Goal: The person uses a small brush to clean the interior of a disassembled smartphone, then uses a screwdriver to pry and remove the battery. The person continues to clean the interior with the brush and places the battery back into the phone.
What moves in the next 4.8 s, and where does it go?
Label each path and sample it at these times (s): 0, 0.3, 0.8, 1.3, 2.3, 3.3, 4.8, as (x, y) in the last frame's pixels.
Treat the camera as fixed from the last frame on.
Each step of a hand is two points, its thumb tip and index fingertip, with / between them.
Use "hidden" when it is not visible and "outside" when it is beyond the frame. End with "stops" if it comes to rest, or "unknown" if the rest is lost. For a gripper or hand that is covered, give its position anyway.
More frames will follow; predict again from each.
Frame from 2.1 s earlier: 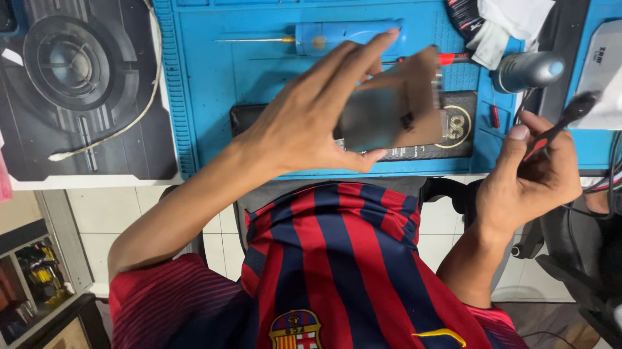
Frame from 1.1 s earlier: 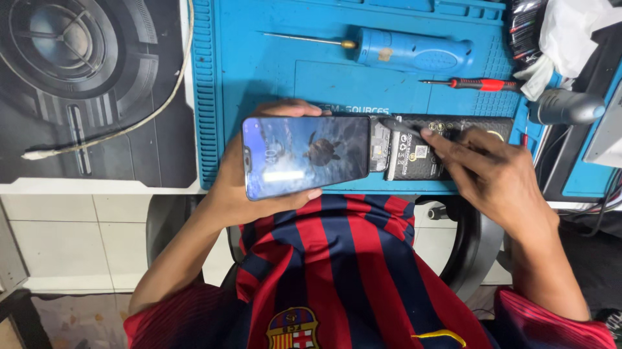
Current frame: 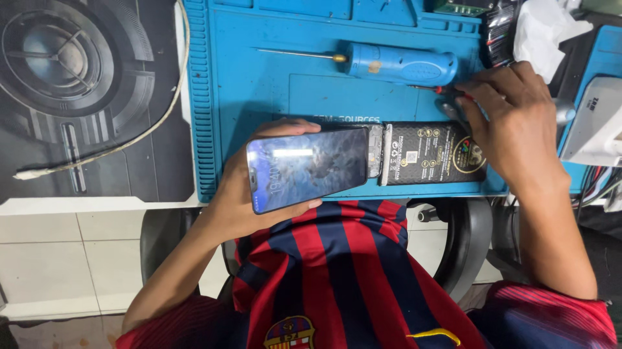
smartphone with loose screen: (309, 168) (308, 167) (312, 167) (321, 166) (326, 165) (333, 172) (328, 203)
small black and red brush: (461, 118) (476, 138) stops
red and black screwdriver: (461, 94) (485, 113) hidden hidden (390, 106) (396, 123) (413, 184)
left hand: (318, 205)/(304, 133) (319, 207)/(305, 133) (319, 205)/(305, 132) (321, 203)/(304, 135) (317, 210)/(303, 121) (309, 195)/(320, 92) (319, 164)/(310, 85)
right hand: (467, 99)/(466, 88) (485, 127)/(516, 100) (593, 30)/(598, 7) (601, 8)/outside (357, 197)/(366, 123) (359, 202)/(367, 131) (361, 203)/(376, 157)

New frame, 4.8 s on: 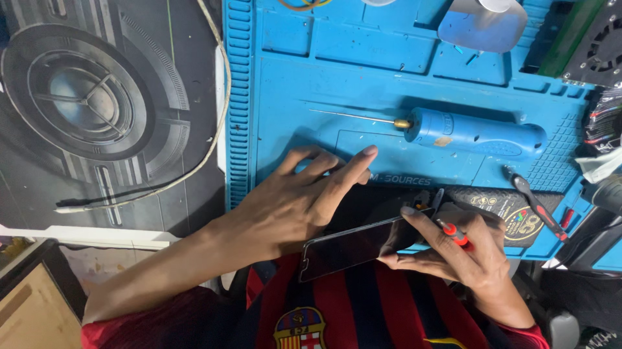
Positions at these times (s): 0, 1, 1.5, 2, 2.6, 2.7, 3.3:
red and black screwdriver: (451, 231) (457, 242) (456, 243) (456, 245) (453, 240) (453, 237) (450, 223)
left hand: (354, 225)/(362, 146) (338, 210)/(351, 147) (327, 197)/(361, 152) (330, 202)/(375, 149) (342, 208)/(373, 155) (342, 201)/(373, 152) (298, 191)/(346, 150)

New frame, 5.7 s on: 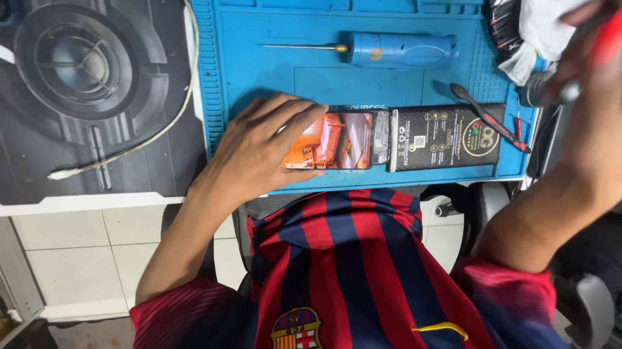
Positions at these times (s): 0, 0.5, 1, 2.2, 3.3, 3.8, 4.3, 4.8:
smartphone with loose screen: (319, 141) (329, 138) stops
red and black screwdriver: hidden (438, 217) (396, 228) (387, 222) (401, 218) (400, 218) (392, 210) (400, 214)

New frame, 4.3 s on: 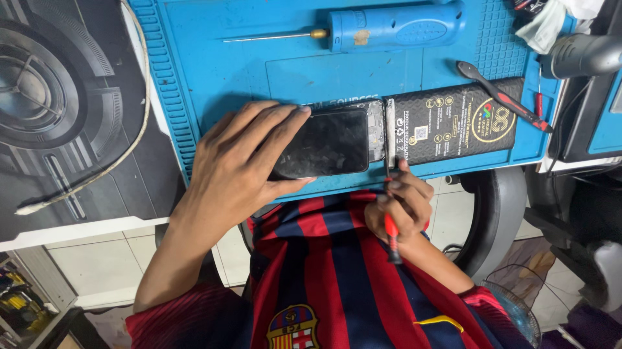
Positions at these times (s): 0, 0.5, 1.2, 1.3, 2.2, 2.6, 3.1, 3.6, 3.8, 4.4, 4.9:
red and black screwdriver: (390, 215) (399, 220) (391, 211) (392, 210) (392, 191) (397, 214) (398, 215) (389, 202) (392, 202) (394, 210) (396, 204)
right hand: (384, 189)/(385, 197) (393, 192)/(393, 199) (392, 192)/(386, 199) (389, 186)/(385, 191) (388, 173)/(387, 178) (391, 188)/(388, 194) (392, 192)/(392, 197) (387, 180)/(384, 184) (385, 182)/(384, 186) (384, 188)/(381, 188) (385, 180)/(383, 178)

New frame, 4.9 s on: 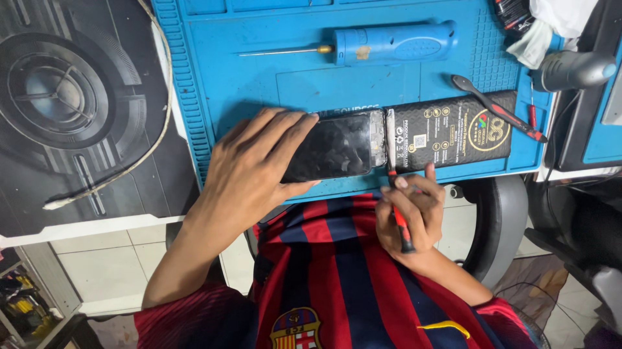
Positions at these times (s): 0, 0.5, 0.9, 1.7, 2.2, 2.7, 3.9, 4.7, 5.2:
red and black screwdriver: (398, 207) (393, 189) (397, 184) (398, 212) (396, 203) (407, 215) (386, 212) (384, 197) (387, 204)
right hand: (388, 185)/(386, 182) (384, 176)/(384, 171) (387, 171)/(387, 165) (386, 192)/(386, 187) (383, 183)/(383, 176) (394, 194)/(397, 194) (378, 199)/(364, 202) (375, 190)/(362, 186) (379, 193)/(366, 190)

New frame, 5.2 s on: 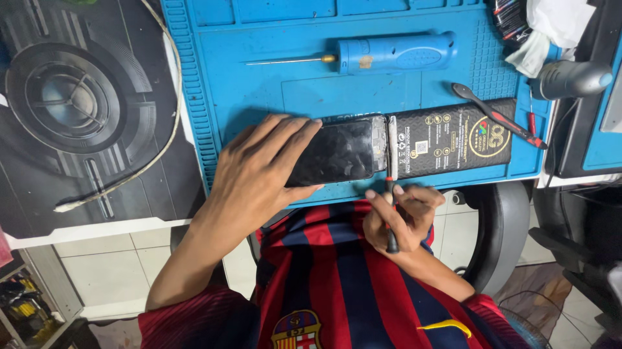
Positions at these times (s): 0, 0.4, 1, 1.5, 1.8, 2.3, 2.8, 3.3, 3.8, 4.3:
red and black screwdriver: (391, 207) (389, 196) (394, 199) (408, 178) (423, 168) (418, 174) (416, 175) (426, 172) (431, 165) (507, 96)
right hand: (383, 197)/(370, 193) (385, 192)/(372, 182) (383, 179)/(384, 167) (394, 164)/(399, 156) (404, 157)/(410, 149) (403, 161)/(408, 154) (400, 162)/(404, 155) (405, 158)/(411, 148) (405, 157)/(409, 143) (505, 124)/(485, 91)

